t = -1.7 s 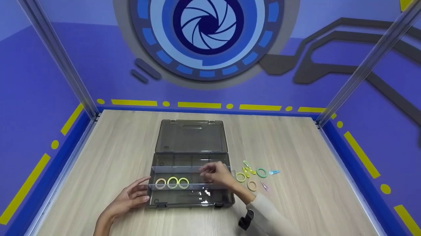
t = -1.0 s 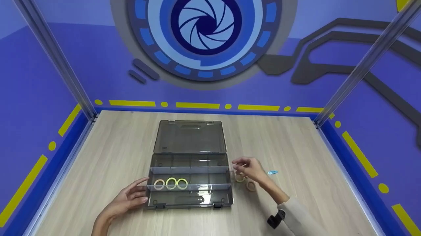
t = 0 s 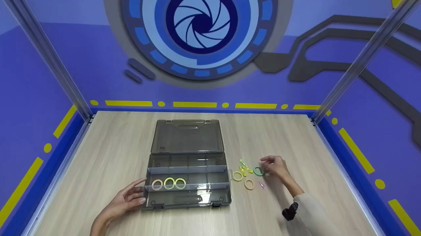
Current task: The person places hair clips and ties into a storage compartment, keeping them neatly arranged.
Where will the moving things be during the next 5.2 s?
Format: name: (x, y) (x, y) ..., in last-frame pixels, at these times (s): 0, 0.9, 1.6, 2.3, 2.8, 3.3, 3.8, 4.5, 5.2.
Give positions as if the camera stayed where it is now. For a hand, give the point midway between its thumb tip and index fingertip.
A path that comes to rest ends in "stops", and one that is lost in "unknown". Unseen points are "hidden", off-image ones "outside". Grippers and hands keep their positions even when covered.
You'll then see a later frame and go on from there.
teal hair tie: (259, 171) (258, 171) (260, 171) (257, 168) (247, 166) (233, 166) (220, 171) (210, 173) (198, 178)
left hand: (148, 189) (148, 189) (148, 189) (148, 189) (148, 189) (148, 190) (149, 190) (150, 189) (149, 177)
right hand: (264, 165) (262, 171) (265, 171) (261, 167) (252, 165) (238, 167) (226, 172) (215, 173) (203, 179)

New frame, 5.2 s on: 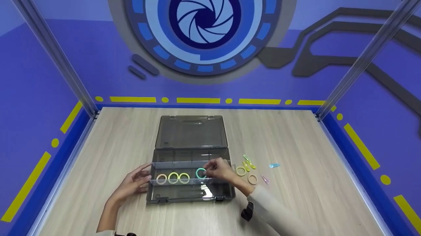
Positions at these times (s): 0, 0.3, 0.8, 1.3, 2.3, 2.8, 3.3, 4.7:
right hand: (207, 173) (204, 175) (202, 175) (205, 173) (248, 167) (257, 173) stops

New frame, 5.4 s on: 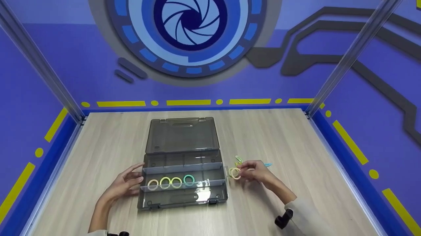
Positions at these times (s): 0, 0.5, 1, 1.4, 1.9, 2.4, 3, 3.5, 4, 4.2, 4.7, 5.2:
peach hair tie: (236, 173) (224, 172) (215, 172) (210, 171) (203, 174) (203, 177) stops
right hand: (241, 173) (229, 172) (220, 172) (214, 172) (208, 174) (205, 176) (206, 175) (206, 176) (215, 170) (226, 168) (239, 171) (239, 173)

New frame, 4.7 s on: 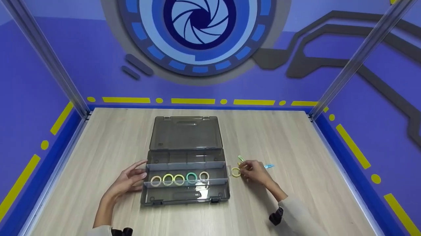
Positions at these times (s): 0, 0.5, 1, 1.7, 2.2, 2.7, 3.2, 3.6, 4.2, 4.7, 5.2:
yellow hair tie: (236, 172) (236, 172) (234, 174) (239, 171) (235, 164) (226, 167) (221, 169) (218, 172) (216, 177) stops
right hand: (242, 171) (242, 173) (240, 174) (242, 171) (240, 163) (231, 166) (226, 168) (222, 169) (219, 174) (222, 171) (244, 166)

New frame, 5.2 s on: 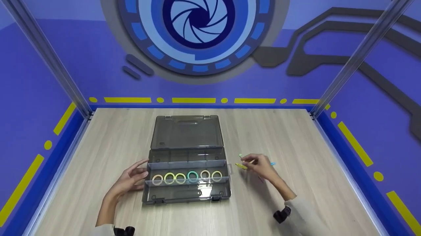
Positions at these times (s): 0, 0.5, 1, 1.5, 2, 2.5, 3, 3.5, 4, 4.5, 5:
pink hair clip: (261, 179) (261, 179) (261, 178) (260, 177) (254, 171) (243, 159) (226, 156) (209, 153) (196, 149) (182, 149) (172, 153)
right hand: (244, 164) (261, 175) (261, 177) (261, 178) (255, 172) (245, 161) (228, 156) (211, 154) (198, 150) (185, 149) (174, 153)

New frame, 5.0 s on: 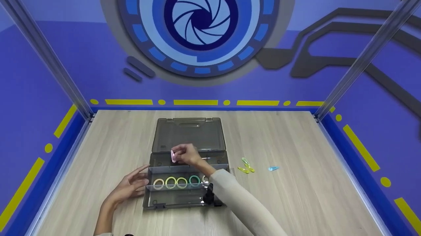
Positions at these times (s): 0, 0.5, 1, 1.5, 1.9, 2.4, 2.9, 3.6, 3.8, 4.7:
pink hair clip: (173, 157) (164, 160) (164, 163) (164, 166) stops
right hand: (176, 157) (168, 162) (169, 165) (169, 165) (171, 163) (189, 160) (206, 160) (236, 158) (242, 159) (245, 172)

